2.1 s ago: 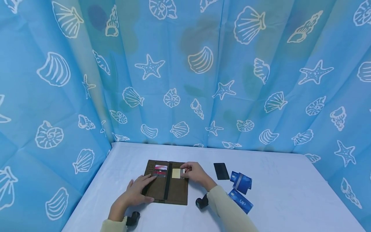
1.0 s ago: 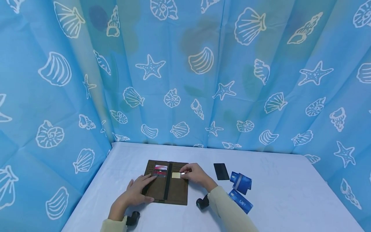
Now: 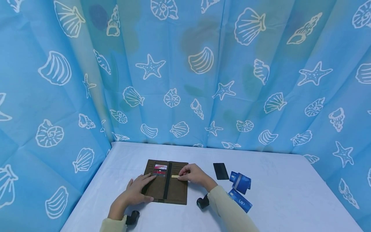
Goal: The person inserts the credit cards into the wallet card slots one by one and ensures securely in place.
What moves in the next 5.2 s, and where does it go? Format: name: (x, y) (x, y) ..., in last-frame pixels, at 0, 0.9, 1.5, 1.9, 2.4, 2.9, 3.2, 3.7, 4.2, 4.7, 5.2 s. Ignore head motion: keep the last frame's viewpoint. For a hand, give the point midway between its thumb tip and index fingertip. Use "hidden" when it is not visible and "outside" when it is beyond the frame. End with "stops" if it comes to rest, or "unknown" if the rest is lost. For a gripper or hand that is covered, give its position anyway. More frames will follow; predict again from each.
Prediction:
right hand: (182, 174) (182, 178) (182, 178) (183, 173) (197, 173) (211, 174) (219, 176) (229, 181) (233, 188) (237, 193) (235, 194)

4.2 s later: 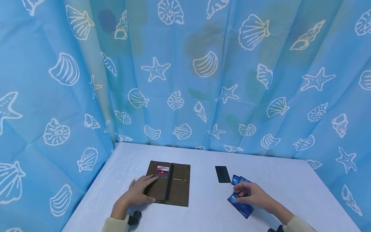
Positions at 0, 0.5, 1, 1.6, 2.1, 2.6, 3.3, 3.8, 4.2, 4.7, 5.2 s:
blue VIP card: (241, 206) (241, 206) (240, 204) (238, 203) (236, 203) (230, 196) (219, 185) (216, 181) (216, 175) (214, 170) (211, 168)
right hand: (235, 191) (239, 196) (236, 197) (234, 198) (232, 195) (226, 185) (220, 174) (218, 169) (219, 164) (218, 160) (217, 159)

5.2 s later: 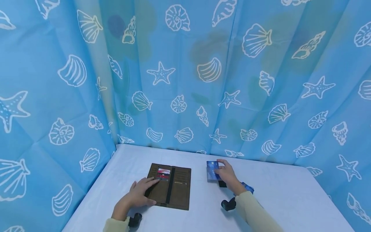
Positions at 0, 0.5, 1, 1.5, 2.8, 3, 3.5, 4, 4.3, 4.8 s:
blue VIP card: (214, 171) (207, 168) (200, 169) (194, 167) (183, 172) stops
right hand: (218, 163) (213, 160) (206, 160) (199, 159) (189, 164) stops

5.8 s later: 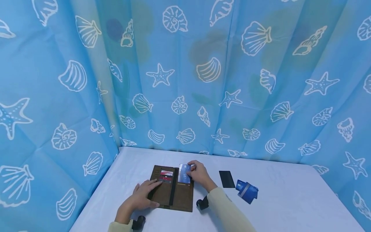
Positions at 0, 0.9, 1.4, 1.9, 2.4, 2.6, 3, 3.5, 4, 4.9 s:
blue VIP card: (184, 174) (184, 177) (184, 179) stops
right hand: (190, 166) (188, 173) (188, 175) (186, 178) (187, 180) (186, 180) (187, 179) (190, 175) (205, 174) (235, 177)

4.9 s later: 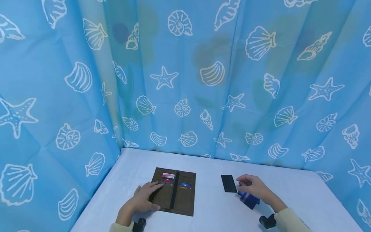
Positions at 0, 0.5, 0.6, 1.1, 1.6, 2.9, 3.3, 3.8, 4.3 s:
blue card with gray stripe: (250, 199) (250, 199) (250, 199) (250, 197) (248, 195) (238, 186) (233, 180) (224, 175) (211, 171)
right hand: (237, 181) (246, 184) (248, 183) (248, 188) (246, 189) (239, 176) (235, 172) (227, 167) (215, 164)

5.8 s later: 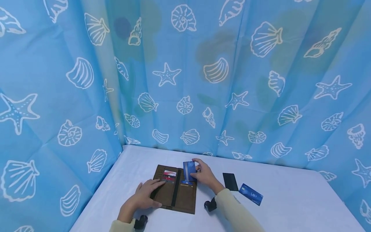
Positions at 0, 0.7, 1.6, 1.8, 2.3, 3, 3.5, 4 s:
blue card with gray stripe: (190, 171) (188, 173) (188, 176) (188, 176) (187, 177) stops
right hand: (194, 164) (193, 167) (193, 171) (193, 172) (192, 173) (189, 179) (190, 177) (201, 177)

